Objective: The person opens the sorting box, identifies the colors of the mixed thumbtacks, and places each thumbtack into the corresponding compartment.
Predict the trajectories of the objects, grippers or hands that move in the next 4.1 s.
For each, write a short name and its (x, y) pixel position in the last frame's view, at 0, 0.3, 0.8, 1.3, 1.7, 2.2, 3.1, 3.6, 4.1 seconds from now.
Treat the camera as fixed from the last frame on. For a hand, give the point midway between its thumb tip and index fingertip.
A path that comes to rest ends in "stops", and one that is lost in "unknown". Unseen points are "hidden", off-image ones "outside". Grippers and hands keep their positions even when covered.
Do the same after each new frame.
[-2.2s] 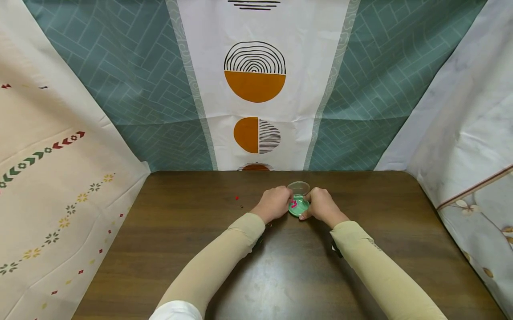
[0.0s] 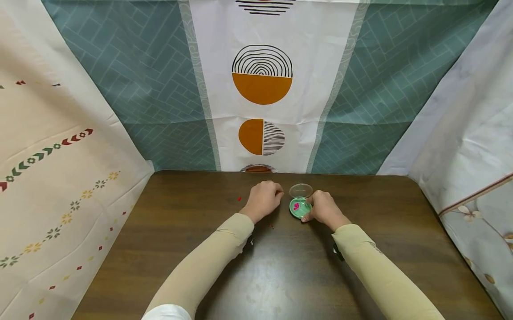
pink thumbtack: (247, 216) (247, 216) (247, 216) (247, 216) (247, 215) (246, 215) (255, 208) (276, 202) (287, 206)
left hand: (281, 193) (264, 184) (248, 196) (243, 214) (246, 216) (245, 217) (252, 210) (275, 204) (285, 206)

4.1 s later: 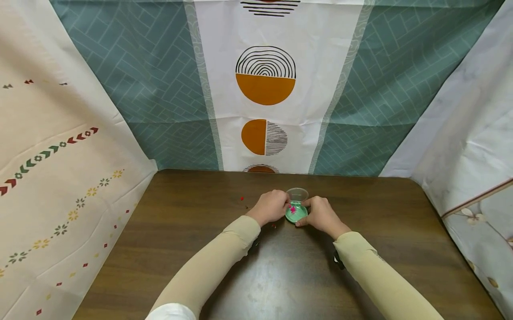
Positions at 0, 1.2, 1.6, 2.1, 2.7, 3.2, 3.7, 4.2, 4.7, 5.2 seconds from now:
red thumbtack: (241, 198) (241, 198) (241, 198) (241, 198) (241, 198) (241, 198) (240, 200) (242, 199) (251, 198) (260, 196)
left hand: (287, 207) (285, 208) (286, 205) (256, 186) (234, 193) (239, 198) (238, 201) (239, 201) (248, 201) (257, 197)

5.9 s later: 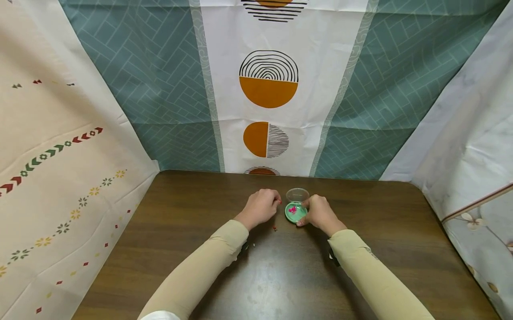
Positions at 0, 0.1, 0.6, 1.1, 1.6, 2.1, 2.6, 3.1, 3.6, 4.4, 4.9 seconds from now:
red thumbtack: (281, 201) (283, 202) (295, 211) hidden hidden hidden (296, 215) stops
left hand: (278, 203) (280, 204) (292, 213) (295, 217) (294, 217) (294, 214) (269, 205) (262, 221) (270, 229) (266, 226) (266, 225)

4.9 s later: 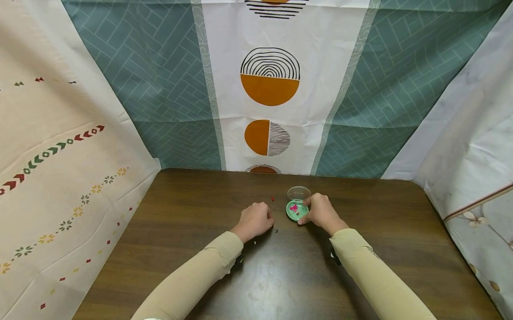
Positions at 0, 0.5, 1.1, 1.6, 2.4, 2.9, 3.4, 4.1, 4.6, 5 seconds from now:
red thumbtack: (273, 221) (273, 206) (289, 203) (298, 212) hidden hidden (299, 214) stops
left hand: (267, 223) (271, 208) (288, 204) (292, 214) (296, 216) (294, 214) (276, 194) (264, 189) (271, 194) (270, 197)

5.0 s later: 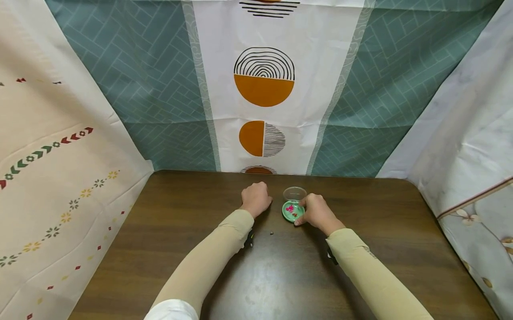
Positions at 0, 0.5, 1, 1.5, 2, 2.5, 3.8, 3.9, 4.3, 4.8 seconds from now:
red thumbtack: hidden hidden (265, 202) (265, 203) (265, 201) (265, 203) (293, 216) stops
left hand: (266, 199) (265, 201) (262, 203) (260, 205) (262, 204) (261, 204) (286, 214) (286, 215) (288, 218) (280, 200)

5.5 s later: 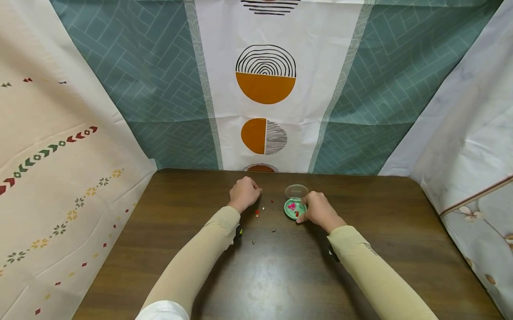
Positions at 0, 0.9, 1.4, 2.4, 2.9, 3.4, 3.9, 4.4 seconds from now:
red thumbtack: (272, 201) (272, 201) (269, 200) (265, 194) (275, 195) (290, 204) (296, 211) hidden
left hand: (258, 193) (269, 202) (267, 202) (263, 193) (273, 195) (288, 204) (294, 214) (293, 214)

